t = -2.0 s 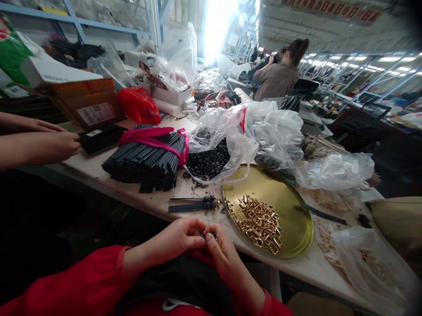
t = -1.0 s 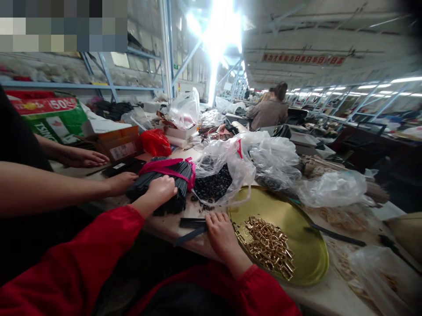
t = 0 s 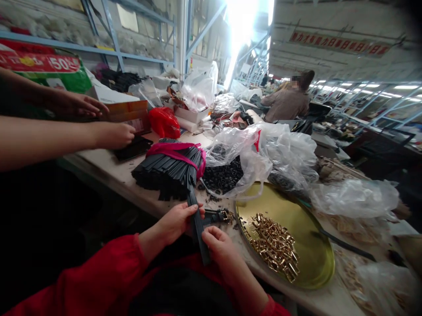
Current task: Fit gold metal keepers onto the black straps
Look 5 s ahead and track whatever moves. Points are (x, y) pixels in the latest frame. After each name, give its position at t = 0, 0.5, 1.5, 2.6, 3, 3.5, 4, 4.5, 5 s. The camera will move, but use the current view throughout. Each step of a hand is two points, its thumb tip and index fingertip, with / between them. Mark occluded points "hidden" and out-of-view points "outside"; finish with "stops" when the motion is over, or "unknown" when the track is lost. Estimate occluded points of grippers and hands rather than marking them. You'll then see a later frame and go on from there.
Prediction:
plain black straps: (198, 226) (208, 241) (204, 204) (209, 214) (215, 216) (225, 231) (218, 224) (216, 211) (225, 209)
black strap with gold buckle: hidden (217, 231) (212, 204) (222, 223) (226, 232) (224, 239) (225, 237) (225, 217) (227, 215)
gold metal buckle: hidden hidden hidden hidden hidden hidden hidden (250, 219) (232, 220)
small black loop: hidden hidden (221, 188) (235, 219) (234, 231) hidden hidden hidden hidden
left hand: (200, 208)/(202, 206) (222, 234)/(221, 241) (213, 206)/(213, 206) (222, 228)/(215, 229) (223, 232)/(218, 237) (220, 238)/(214, 244) (226, 236)/(218, 243) (226, 220)/(223, 227) (233, 222)/(232, 220)
right hand: (202, 231)/(204, 240) (226, 211)/(226, 220) (222, 188)/(222, 190) (233, 221)/(233, 225) (237, 229)/(236, 237) (227, 237)/(227, 237) (254, 227)/(251, 227) (251, 223)/(248, 222) (227, 230)/(229, 213)

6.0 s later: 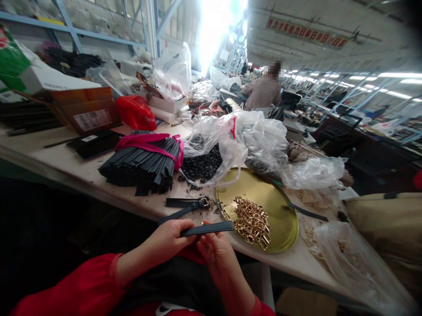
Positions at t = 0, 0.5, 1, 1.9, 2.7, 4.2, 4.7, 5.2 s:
plain black straps: (203, 229) (200, 218) (198, 216) (199, 229) (199, 216) (207, 217) (205, 216) (200, 214)
black strap with gold buckle: (201, 235) (207, 223) (206, 225) (207, 233) (201, 222) (204, 224) (205, 225) (203, 228)
left hand: (198, 236)/(198, 243) (202, 230)/(197, 236) (200, 229)/(194, 232) (199, 238)/(192, 244) (200, 225)/(192, 231) (200, 227)/(205, 225) (196, 224)/(194, 224) (203, 232)/(199, 230)
right hand: (204, 229)/(205, 224) (203, 226)/(203, 230) (202, 226)/(202, 228) (199, 232)/(201, 233) (196, 222)/(195, 221) (207, 217)/(206, 218) (208, 218)/(200, 219) (207, 221)/(210, 229)

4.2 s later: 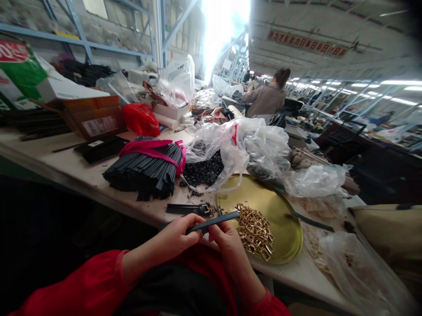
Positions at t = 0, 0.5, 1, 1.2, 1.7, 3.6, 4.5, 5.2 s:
bunch of buckled black straps: (187, 209) (187, 209) (187, 209) (187, 209) (187, 209) (310, 199) (302, 201) (300, 205)
plain black straps: (208, 224) (206, 223) (201, 220) (205, 227) (205, 242) hidden (229, 213) (193, 217)
black strap with gold buckle: (205, 231) (207, 232) (204, 235) (204, 239) (204, 251) hidden hidden hidden
left hand: (201, 233)/(206, 232) (197, 230)/(195, 230) (204, 239)/(200, 237) (205, 242)/(200, 242) (206, 254)/(199, 261) unknown
right hand: (209, 224)/(207, 225) (209, 224)/(201, 226) (209, 228)/(211, 236) (208, 236)/(207, 234) (208, 248)/(201, 243) (324, 206)/(327, 202) (310, 206)/(309, 208) (219, 186)/(215, 183)

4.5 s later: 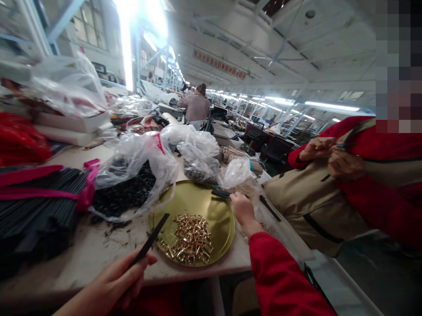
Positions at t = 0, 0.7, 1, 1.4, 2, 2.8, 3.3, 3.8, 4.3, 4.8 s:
plain black straps: (146, 245) (88, 280) (85, 271) (90, 258) (100, 271) (116, 269) (118, 255) (116, 250) (114, 259) (123, 269)
black strap with gold buckle: hidden (101, 254) (99, 247) (106, 247) (121, 269) (132, 276) (131, 259) (127, 253) (125, 255) (128, 274)
gold metal buckle: hidden hidden hidden hidden hidden hidden (177, 230) (129, 264) (125, 270) (137, 263)
small black loop: hidden hidden (135, 206) (125, 215) (137, 253) hidden hidden hidden hidden hidden
left hand: (151, 260)/(156, 263) (106, 264)/(114, 252) (105, 253)/(112, 246) (104, 250)/(114, 245) (109, 281)/(114, 293) (121, 282)/(132, 275) (126, 265)/(124, 276) (125, 266)/(125, 273) (117, 274)/(123, 272) (114, 284)/(109, 301)
right hand: (230, 199)/(231, 201) (141, 212)/(137, 210) (136, 210)/(134, 211) (127, 211)/(135, 212) (135, 253)/(141, 248) (119, 284)/(124, 286) (180, 230)/(180, 231) (129, 262)/(129, 272) (121, 272)/(123, 271) (138, 259)/(142, 266)

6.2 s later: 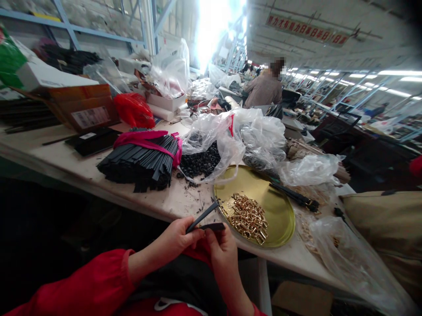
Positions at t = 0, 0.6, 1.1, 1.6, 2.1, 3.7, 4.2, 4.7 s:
plain black straps: (200, 219) (193, 191) (191, 181) (182, 178) (188, 190) (202, 206) (205, 208) (205, 208)
black strap with gold buckle: (212, 227) (198, 193) (195, 177) (189, 178) (196, 194) (208, 210) (210, 212) (207, 214)
small black loop: hidden hidden hidden (198, 179) (206, 197) hidden hidden hidden
left hand: (207, 232)/(200, 237) (200, 205)/(193, 203) (193, 185)/(193, 185) (188, 182)/(184, 187) (196, 197)/(191, 202) (204, 213)/(203, 218) (207, 213)/(206, 219) (205, 215)/(202, 216)
right hand: (209, 229)/(207, 226) (196, 201)/(196, 203) (202, 181)/(195, 183) (199, 178)/(200, 180) (209, 193)/(205, 198) (214, 202)/(202, 206) (210, 209)/(208, 216) (211, 213)/(205, 214)

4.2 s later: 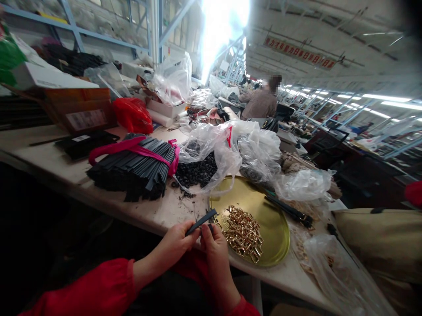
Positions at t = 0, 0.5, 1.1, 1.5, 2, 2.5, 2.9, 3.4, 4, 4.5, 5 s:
plain black straps: (199, 223) (200, 223) (195, 229) (195, 241) (196, 245) (198, 244) (197, 233) (190, 210) (160, 214) (177, 238) (194, 234)
black strap with gold buckle: (204, 230) (201, 235) (196, 243) (195, 258) (196, 261) (196, 254) (197, 248) (192, 221) (182, 194) (174, 208) (174, 208)
gold metal buckle: hidden hidden (212, 240) (211, 256) (216, 265) (211, 258) (213, 252) (200, 222) (196, 213) (194, 207) (194, 207)
left hand: (201, 230)/(200, 235) (199, 231)/(196, 232) (199, 240)/(201, 244) (199, 260)/(204, 257) (199, 260)/(200, 264) (199, 257)/(192, 268) (203, 244)/(195, 258) (195, 220)/(193, 230) (173, 197)/(178, 207) (186, 229)/(194, 242) (193, 238)/(192, 254)
right hand: (205, 225)/(202, 233) (206, 229)/(199, 229) (201, 235)/(205, 236) (198, 252)/(201, 256) (201, 254)/(202, 258) (200, 252)/(199, 255) (202, 243)/(198, 240) unknown

